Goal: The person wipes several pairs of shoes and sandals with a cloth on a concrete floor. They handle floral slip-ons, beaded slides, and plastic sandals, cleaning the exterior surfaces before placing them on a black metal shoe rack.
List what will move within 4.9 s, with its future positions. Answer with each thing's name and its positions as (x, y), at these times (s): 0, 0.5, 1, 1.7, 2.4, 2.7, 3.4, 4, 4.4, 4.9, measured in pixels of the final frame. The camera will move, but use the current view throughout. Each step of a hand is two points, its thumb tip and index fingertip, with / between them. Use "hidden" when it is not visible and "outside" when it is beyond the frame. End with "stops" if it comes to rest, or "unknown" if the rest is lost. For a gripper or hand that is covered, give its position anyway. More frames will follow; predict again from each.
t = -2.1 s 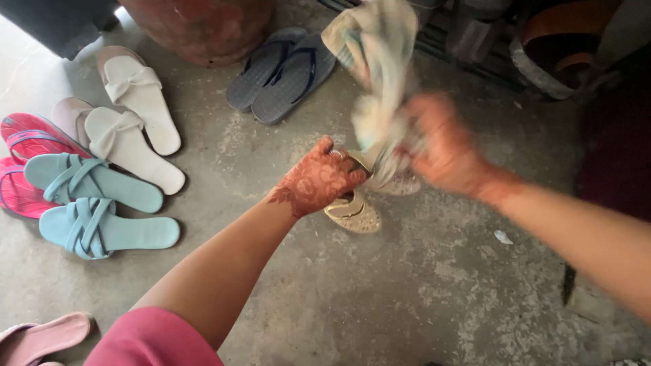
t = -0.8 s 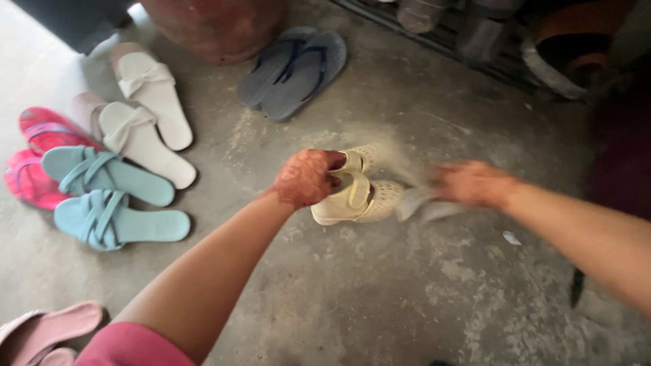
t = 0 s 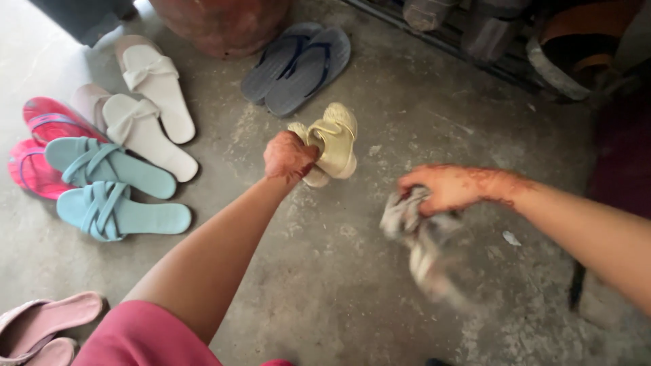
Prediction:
patterned beige cleaning cloth: (422, 239) (430, 212) stops
pair of small cream shoes: (328, 144) (354, 197) (365, 192) (377, 104) outside outside hidden hidden hidden hidden
left hand: (313, 152)/(302, 154) (359, 174)/(339, 176) (376, 138)/(328, 140) (417, 157)/(377, 110) (448, 72)/outside unknown
right hand: (421, 221)/(400, 203) (369, 193)/(355, 153) (372, 191)/(368, 175) (378, 187)/(376, 172) (432, 28)/outside outside unknown

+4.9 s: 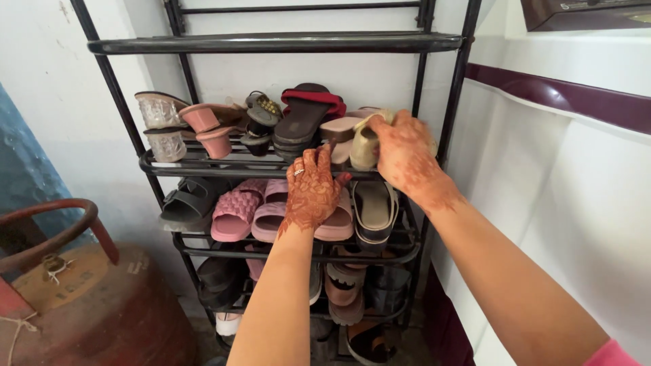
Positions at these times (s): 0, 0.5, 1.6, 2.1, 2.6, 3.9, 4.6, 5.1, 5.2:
left hand: (348, 174)/(329, 140) (345, 175)/(353, 154) outside outside outside unknown
right hand: (384, 153)/(375, 124) (388, 150)/(408, 124) outside/(272, 346) outside outside outside outside outside outside

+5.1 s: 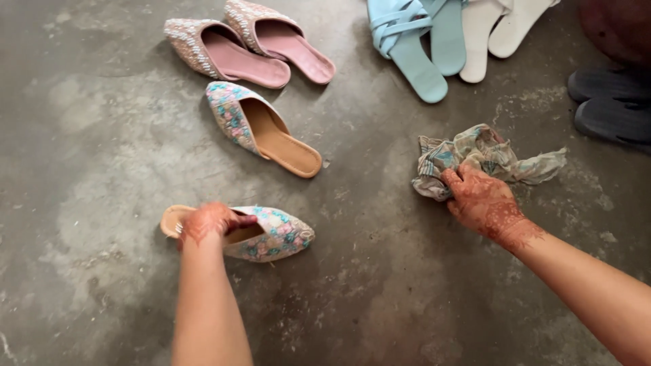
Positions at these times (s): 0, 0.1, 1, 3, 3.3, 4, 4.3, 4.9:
patterned beige cleaning cloth: (478, 158) (482, 161) (619, 90) (593, 229) (491, 154) (528, 183) (500, 174) (457, 294)
floral pointed slip-on: (242, 232) (248, 234) (399, 217) (430, 193) (429, 233) (481, 207) (476, 202) (466, 180)
left hand: (257, 222)/(228, 220) (270, 227)/(243, 226) (353, 195)/(395, 194) (458, 227)/(443, 169) (480, 245)/(485, 213) (479, 240)/(492, 186) (456, 213)/(459, 163) (424, 178)/(424, 142)
right hand: (452, 205)/(447, 177) (451, 208)/(447, 178) (471, 200)/(479, 162) (592, 208)/(575, 178) (483, 191)/(474, 166) (506, 214)/(502, 186) (490, 252)/(476, 221) (476, 299)/(449, 265)

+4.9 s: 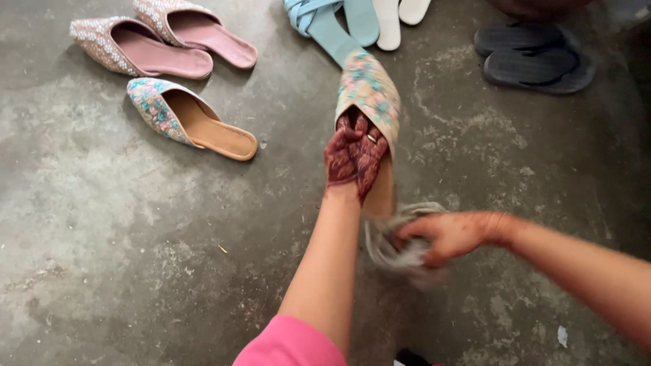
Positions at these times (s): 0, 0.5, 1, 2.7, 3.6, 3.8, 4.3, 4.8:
patterned beige cleaning cloth: (402, 249) (418, 70) (400, 126) (394, 57) (343, 94) (346, 162) (346, 133) (407, 186)
floral pointed slip-on: (371, 127) (379, 149) (364, 147) (441, 144) stops
floral pointed slip-on: (189, 119) (189, 119) (189, 119) (338, 168) (343, 162) (328, 142) (326, 156) (329, 151)
left hand: (359, 139)/(356, 102) (364, 115)/(385, 125) (335, 114)/(342, 112) (336, 192)/(301, 167) (344, 179)/(334, 180) (332, 179)/(334, 181) (325, 181)/(327, 184) (320, 155)/(312, 155)
right hand: (423, 251)/(397, 223) (424, 153)/(426, 127) (414, 132)/(402, 110) (415, 15)/outside (376, 105)/(363, 74) (360, 217)/(344, 186) (347, 185)/(341, 149) (440, 169)/(419, 150)

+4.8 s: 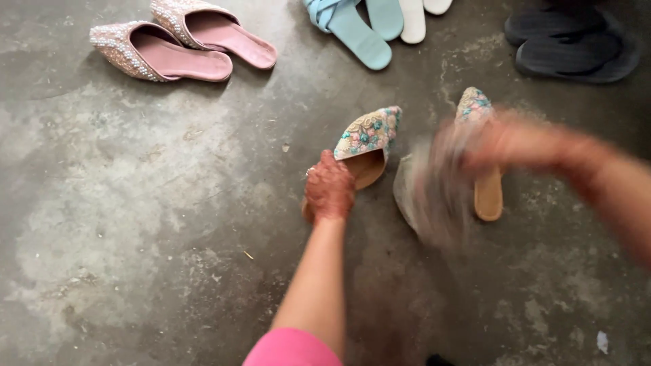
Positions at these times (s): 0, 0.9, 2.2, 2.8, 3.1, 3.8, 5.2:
patterned beige cleaning cloth: (435, 188) (454, 132) (435, 118) (551, 50) (426, 116) (433, 122) (436, 195)
floral pointed slip-on: (358, 158) (391, 136) hidden (416, 153) (410, 201) (430, 174) (385, 135)
left hand: (342, 161)/(334, 161) (377, 144)/(365, 138) (374, 178)/(361, 154) (402, 172)/(390, 152) (408, 178)/(398, 166) (422, 171)/(405, 150) (369, 124)/(357, 121)
right hand: (469, 169)/(446, 151) (416, 206)/(401, 183) (502, 64)/(491, 49) (567, 62)/(558, 37) (415, 182)/(406, 150) (483, 136)/(464, 119) (442, 159)/(431, 148)

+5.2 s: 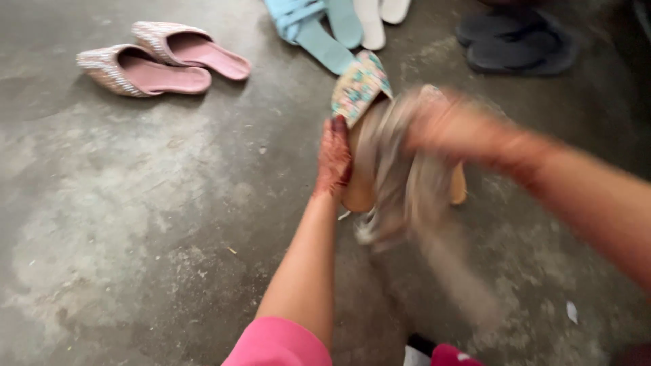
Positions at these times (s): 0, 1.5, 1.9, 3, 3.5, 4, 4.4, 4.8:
patterned beige cleaning cloth: (409, 183) (393, 193) (415, 138) (398, 118) (416, 108) (466, 85) (450, 104) (389, 209)
floral pointed slip-on: (359, 127) (367, 160) (372, 166) hidden hidden (391, 140) (389, 132) (329, 121)
left hand: (341, 117)/(332, 115) (354, 138)/(364, 143) (369, 140)/(366, 139) (390, 160)/(384, 149) (394, 164)/(373, 155) (392, 142)/(378, 132) (385, 133)/(378, 134) (327, 116)/(318, 119)
right hand: (413, 148)/(401, 137) (415, 190)/(398, 165) (408, 170)/(398, 156) (380, 172)/(349, 141) (405, 158)/(387, 124) (427, 130)/(427, 87) (445, 102)/(451, 76) (406, 204)/(380, 178)

